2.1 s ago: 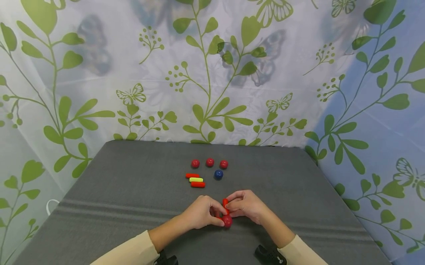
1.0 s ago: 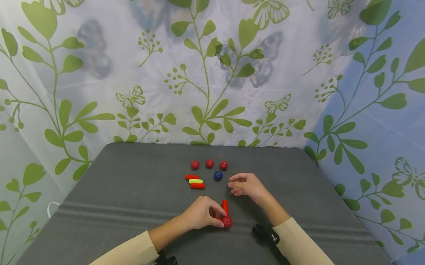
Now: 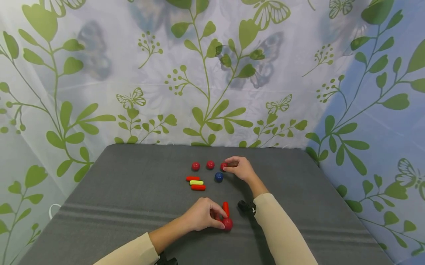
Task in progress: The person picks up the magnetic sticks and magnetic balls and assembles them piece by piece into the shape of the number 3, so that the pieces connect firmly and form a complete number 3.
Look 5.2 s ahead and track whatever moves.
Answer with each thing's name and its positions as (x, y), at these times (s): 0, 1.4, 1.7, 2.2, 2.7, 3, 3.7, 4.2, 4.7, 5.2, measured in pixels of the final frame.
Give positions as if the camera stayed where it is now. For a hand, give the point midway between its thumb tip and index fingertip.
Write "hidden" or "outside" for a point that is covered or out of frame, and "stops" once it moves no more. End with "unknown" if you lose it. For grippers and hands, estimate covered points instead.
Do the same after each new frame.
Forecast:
red magnetic ball: (224, 167) (229, 171) (230, 177) (231, 187) (232, 193) (231, 196) (230, 201) stops
left hand: (229, 225) (229, 225) (230, 227) (231, 228) (232, 228) (232, 228) (232, 228) (233, 228) (232, 228) (223, 216)
right hand: (227, 165) (231, 171) (232, 177) (234, 188) (235, 195) (235, 198) (233, 202) stops

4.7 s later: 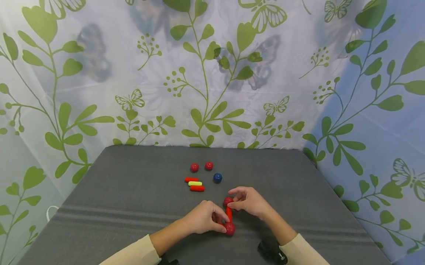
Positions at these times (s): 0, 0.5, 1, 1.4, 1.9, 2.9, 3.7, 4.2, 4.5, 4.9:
red magnetic stick: (197, 188) (197, 188) (197, 188) (197, 188) (197, 189) (199, 189) (201, 191) (206, 189) (209, 189) (215, 187)
left hand: (231, 229) (221, 217) (197, 190) (191, 188) (195, 189) (203, 192) (204, 194) (210, 192) (213, 192) (219, 189)

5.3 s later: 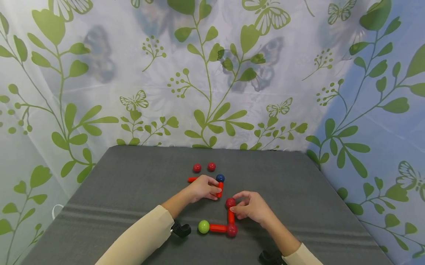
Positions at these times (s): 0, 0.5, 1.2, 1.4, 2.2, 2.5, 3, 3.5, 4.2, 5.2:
red magnetic stick: (220, 190) (224, 189) (227, 190) stops
left hand: (224, 189) (228, 189) (231, 187) (231, 187) (234, 189) (235, 190) (234, 190) (226, 186) (220, 176) (224, 178)

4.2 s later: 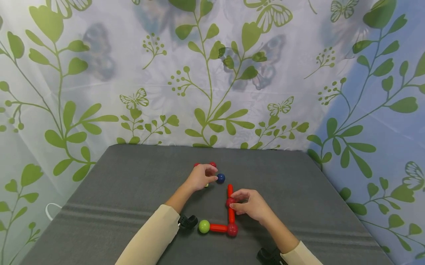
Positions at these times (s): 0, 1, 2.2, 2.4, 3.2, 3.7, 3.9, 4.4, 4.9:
blue magnetic ball: (220, 178) (221, 178) (229, 179) stops
left hand: (220, 175) (225, 178) (232, 180) (232, 182) (229, 179) (212, 182) (210, 185) stops

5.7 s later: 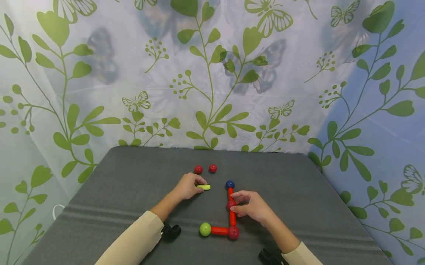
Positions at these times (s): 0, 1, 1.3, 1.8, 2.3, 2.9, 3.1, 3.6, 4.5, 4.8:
yellow-green magnetic stick: (204, 187) (215, 183) (217, 183) stops
left hand: (208, 189) (219, 185) (221, 185) (223, 185) (224, 185) (222, 184) (222, 184) (212, 171) (202, 168) (203, 169)

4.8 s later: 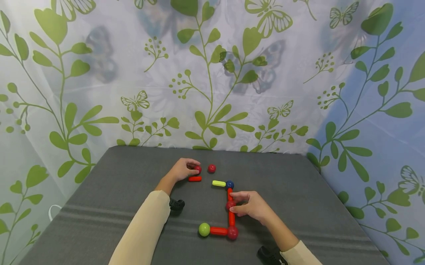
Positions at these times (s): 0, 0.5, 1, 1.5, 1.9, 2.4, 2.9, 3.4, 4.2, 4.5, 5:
red magnetic ball: (198, 169) (197, 169) (200, 169) (203, 177) (205, 184) stops
left hand: (202, 169) (202, 170) (204, 170) (207, 178) (209, 185) (211, 183) (211, 183) (198, 176) (199, 180) stops

